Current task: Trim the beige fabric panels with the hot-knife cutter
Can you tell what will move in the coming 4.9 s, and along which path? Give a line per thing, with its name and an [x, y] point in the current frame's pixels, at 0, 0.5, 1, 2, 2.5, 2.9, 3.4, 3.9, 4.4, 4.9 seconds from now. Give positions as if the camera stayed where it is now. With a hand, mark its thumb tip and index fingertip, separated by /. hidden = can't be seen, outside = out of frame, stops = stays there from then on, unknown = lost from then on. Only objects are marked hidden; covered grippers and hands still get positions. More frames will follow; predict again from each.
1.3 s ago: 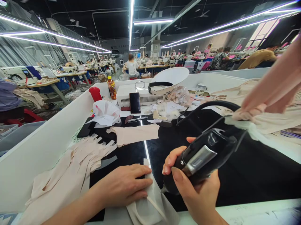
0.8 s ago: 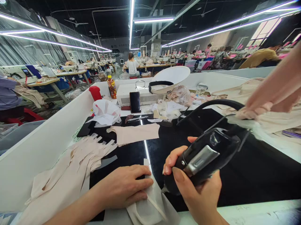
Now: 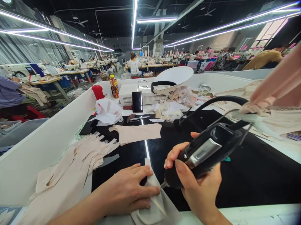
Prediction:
black hot-knife cutter: [205, 152] [195, 147] [185, 143] [180, 132] [185, 128] [207, 124] [277, 126] stops
beige fabric panel: [148, 205] [149, 205] [149, 203] [150, 199] [149, 200] [149, 194] [154, 197] [140, 188] [131, 175] [138, 138]
left hand: [151, 208]/[160, 193] [153, 209]/[161, 193] [153, 209]/[161, 193] [153, 208]/[161, 192] [152, 206]/[160, 191] [136, 170]/[152, 167] [141, 172]/[145, 182] [122, 165]/[125, 167] [120, 155]/[129, 154] [125, 125]/[124, 131]
right hand: [173, 155]/[191, 137] [170, 151]/[186, 142] [164, 147]/[180, 141] [161, 138]/[176, 135] [163, 136]/[177, 131] [198, 135]/[227, 121] [158, 154]/[152, 159] [141, 180]/[139, 181] [129, 170]/[131, 170] [145, 133]/[147, 131]

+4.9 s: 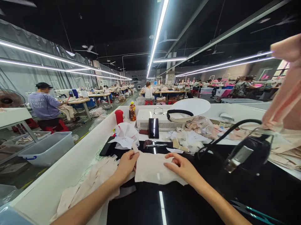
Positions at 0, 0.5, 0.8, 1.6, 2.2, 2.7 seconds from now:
beige fabric panel: [156, 169] [156, 164] stops
left hand: [143, 151]/[141, 157] [142, 152]/[140, 154] [123, 149]/[125, 153] [101, 181]/[102, 187] [144, 201]/[148, 205] outside
right hand: [164, 164]/[165, 161] [170, 154]/[168, 150] [167, 163]/[164, 161] [145, 223]/[143, 220] outside outside

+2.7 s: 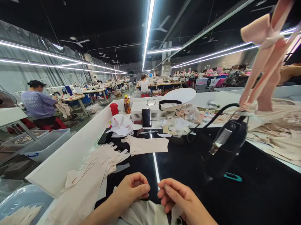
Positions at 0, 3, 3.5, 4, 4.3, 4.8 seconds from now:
beige fabric panel: [147, 214] [148, 197] [149, 196] [158, 203] [154, 208] [148, 206]
left hand: [153, 186]/[147, 188] [150, 176]/[149, 171] [149, 177]/[149, 170] [158, 191]/[161, 181] [158, 188]/[158, 178] [140, 183]/[142, 179]

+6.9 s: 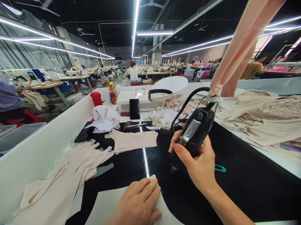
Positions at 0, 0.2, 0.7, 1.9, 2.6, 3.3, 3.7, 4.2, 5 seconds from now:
black hot-knife cutter: [194, 135] [186, 141] [181, 141] [180, 143] [177, 143] [204, 149] [204, 154] [195, 152] [196, 153]
beige fabric panel: [129, 206] [130, 205] [130, 204] [130, 205] [129, 206] [120, 190] [120, 192] [119, 191] [118, 191]
left hand: [163, 212]/[159, 187] [163, 212]/[159, 188] [161, 209]/[158, 188] [161, 208]/[160, 190] [160, 204]/[160, 189] [141, 179]/[142, 166] [158, 198]/[162, 200] [162, 187]/[163, 199] [161, 187]/[162, 199]
right hand: [172, 140]/[180, 136] [166, 145]/[174, 135] [160, 146]/[169, 137] [159, 147]/[167, 141] [156, 149]/[164, 143] [182, 154]/[188, 140] [183, 160]/[190, 147] [175, 158]/[186, 150] [176, 159]/[187, 153]

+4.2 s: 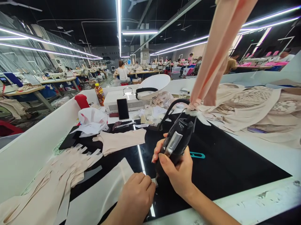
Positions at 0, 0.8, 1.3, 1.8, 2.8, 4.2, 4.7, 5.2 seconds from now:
black hot-knife cutter: [176, 144] [177, 144] [176, 144] [183, 146] [185, 151] [170, 145] [179, 146] [176, 145]
left hand: [150, 182]/[152, 192] [149, 181]/[151, 193] [150, 181]/[150, 193] [150, 183]/[153, 189] [145, 186]/[149, 188] [145, 184]/[150, 188] [144, 185]/[150, 188] [144, 187]/[151, 189]
right hand: [155, 152]/[165, 143] [157, 152]/[166, 146] [156, 151]/[166, 143] [161, 152]/[169, 144] [166, 156]/[174, 148] [153, 151]/[160, 141] [161, 152]/[167, 139] [158, 151]/[164, 141]

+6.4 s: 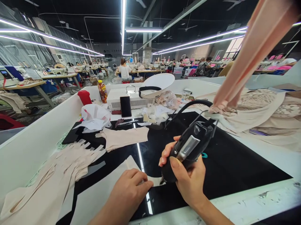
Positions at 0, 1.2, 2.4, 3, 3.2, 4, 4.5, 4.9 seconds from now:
black hot-knife cutter: [188, 149] [181, 138] [161, 142] [175, 140] [173, 140] [171, 140] [172, 137] [170, 138]
beige fabric panel: [113, 189] [136, 196] [133, 198] [134, 196] [132, 196] stops
left hand: [146, 184]/[153, 186] [153, 187]/[158, 171] [151, 192]/[157, 170] [149, 193]/[150, 178] [148, 193]/[150, 177] [144, 196]/[152, 177] [148, 194]/[149, 178] [148, 193]/[149, 177]
right hand: [169, 155]/[175, 142] [165, 142]/[171, 137] [144, 151]/[151, 146] [158, 145]/[166, 138] [156, 146]/[164, 139] [153, 147]/[162, 142] [156, 141]/[163, 136] [154, 142]/[161, 139]

